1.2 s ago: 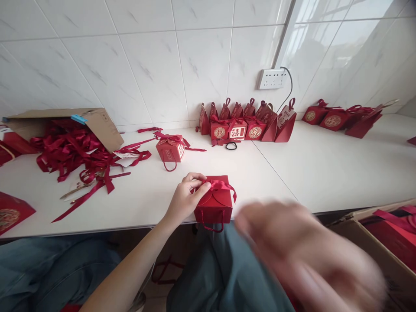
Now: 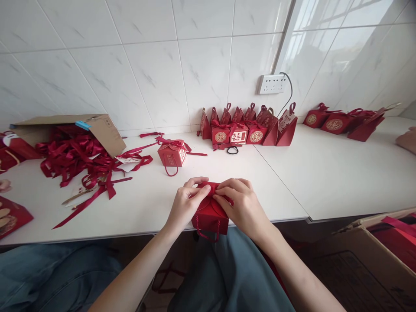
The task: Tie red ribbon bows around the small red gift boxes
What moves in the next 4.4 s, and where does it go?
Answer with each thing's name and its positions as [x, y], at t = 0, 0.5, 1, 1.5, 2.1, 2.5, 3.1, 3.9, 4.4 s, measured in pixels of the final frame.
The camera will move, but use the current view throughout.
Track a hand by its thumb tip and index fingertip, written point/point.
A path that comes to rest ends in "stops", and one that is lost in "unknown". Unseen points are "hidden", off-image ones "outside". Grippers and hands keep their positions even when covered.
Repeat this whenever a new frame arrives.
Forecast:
red gift box with ribbon bow and cord handles: [211, 210] [212, 206] [212, 206] [211, 206] [211, 207] [210, 206] [214, 207] [198, 200] [197, 200]
left hand: [209, 186]/[211, 202] [200, 185]/[193, 206] [196, 196]/[196, 201] [197, 195]/[195, 204] [192, 196]/[191, 208] [194, 192]/[190, 206] [196, 191]/[193, 203] [173, 192]/[172, 185] [177, 192]/[178, 191]
right hand: [217, 193]/[214, 197] [228, 191]/[222, 197] [227, 187]/[236, 205] [218, 191]/[226, 202] [228, 193]/[235, 204] [225, 187]/[234, 204] [229, 191]/[239, 205] [248, 186]/[247, 207] [213, 204]/[227, 227]

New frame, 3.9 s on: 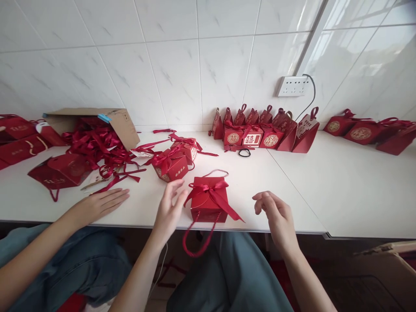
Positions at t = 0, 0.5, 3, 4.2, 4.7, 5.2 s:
red gift box with ribbon bow and cord handles: [209, 199] [208, 200] [218, 202] [218, 210] [220, 209] [217, 206]
left hand: [184, 188]/[183, 182] [189, 189]/[190, 189] [199, 197]/[193, 214] [198, 198]/[197, 216] [197, 198]/[196, 217] [181, 185]/[188, 202]
right hand: [262, 191]/[260, 212] [225, 206]/[237, 231] [253, 244]/[230, 270] unknown

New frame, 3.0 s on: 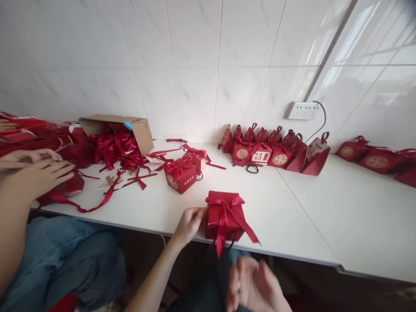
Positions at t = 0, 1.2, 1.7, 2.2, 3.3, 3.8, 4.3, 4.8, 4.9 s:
red gift box with ribbon bow and cord handles: [225, 217] [224, 224] [226, 223] [224, 220] [225, 218] [226, 225] stops
left hand: [206, 208]/[199, 225] [205, 210]/[202, 229] [204, 210]/[201, 229] [191, 195]/[196, 212] [210, 200]/[211, 203] [218, 202]/[211, 210] [220, 210]/[214, 215] [218, 211]/[211, 209] [218, 209]/[213, 209]

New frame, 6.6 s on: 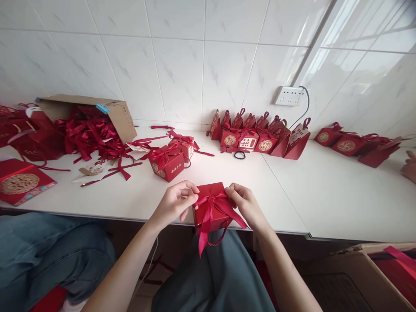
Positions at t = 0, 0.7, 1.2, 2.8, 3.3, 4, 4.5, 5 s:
left hand: [199, 195]/[196, 195] [200, 193]/[196, 195] [188, 184]/[185, 191] [211, 205]/[197, 213] [211, 197]/[201, 208] [212, 215]/[203, 231] [195, 217]/[186, 231] [207, 188]/[199, 198]
right hand: [224, 186]/[232, 199] [224, 188]/[232, 201] [224, 188]/[232, 201] [185, 237]/[185, 275] [163, 309]/[147, 259] [260, 198]/[258, 214] [226, 185]/[234, 199] [230, 186]/[235, 201]

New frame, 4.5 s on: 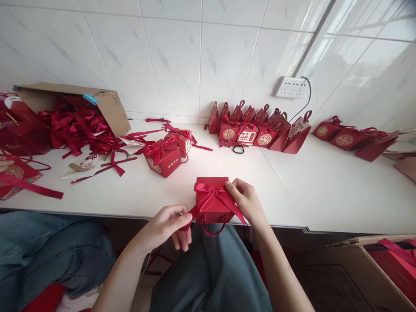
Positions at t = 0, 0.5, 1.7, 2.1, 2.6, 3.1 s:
red gift box with ribbon bow and cord handles: [213, 200] [212, 202] [211, 211] [208, 224] [211, 217] [222, 212]
left hand: [193, 214]/[183, 229] [205, 184]/[196, 194] [214, 230]/[218, 233] [211, 259]/[211, 274] [200, 219]/[201, 220] [207, 202]/[200, 201]
right hand: [225, 181]/[233, 195] [228, 182]/[234, 197] [239, 210]/[236, 219] [251, 225]/[245, 236] [238, 203]/[239, 217] [244, 279]/[238, 196]

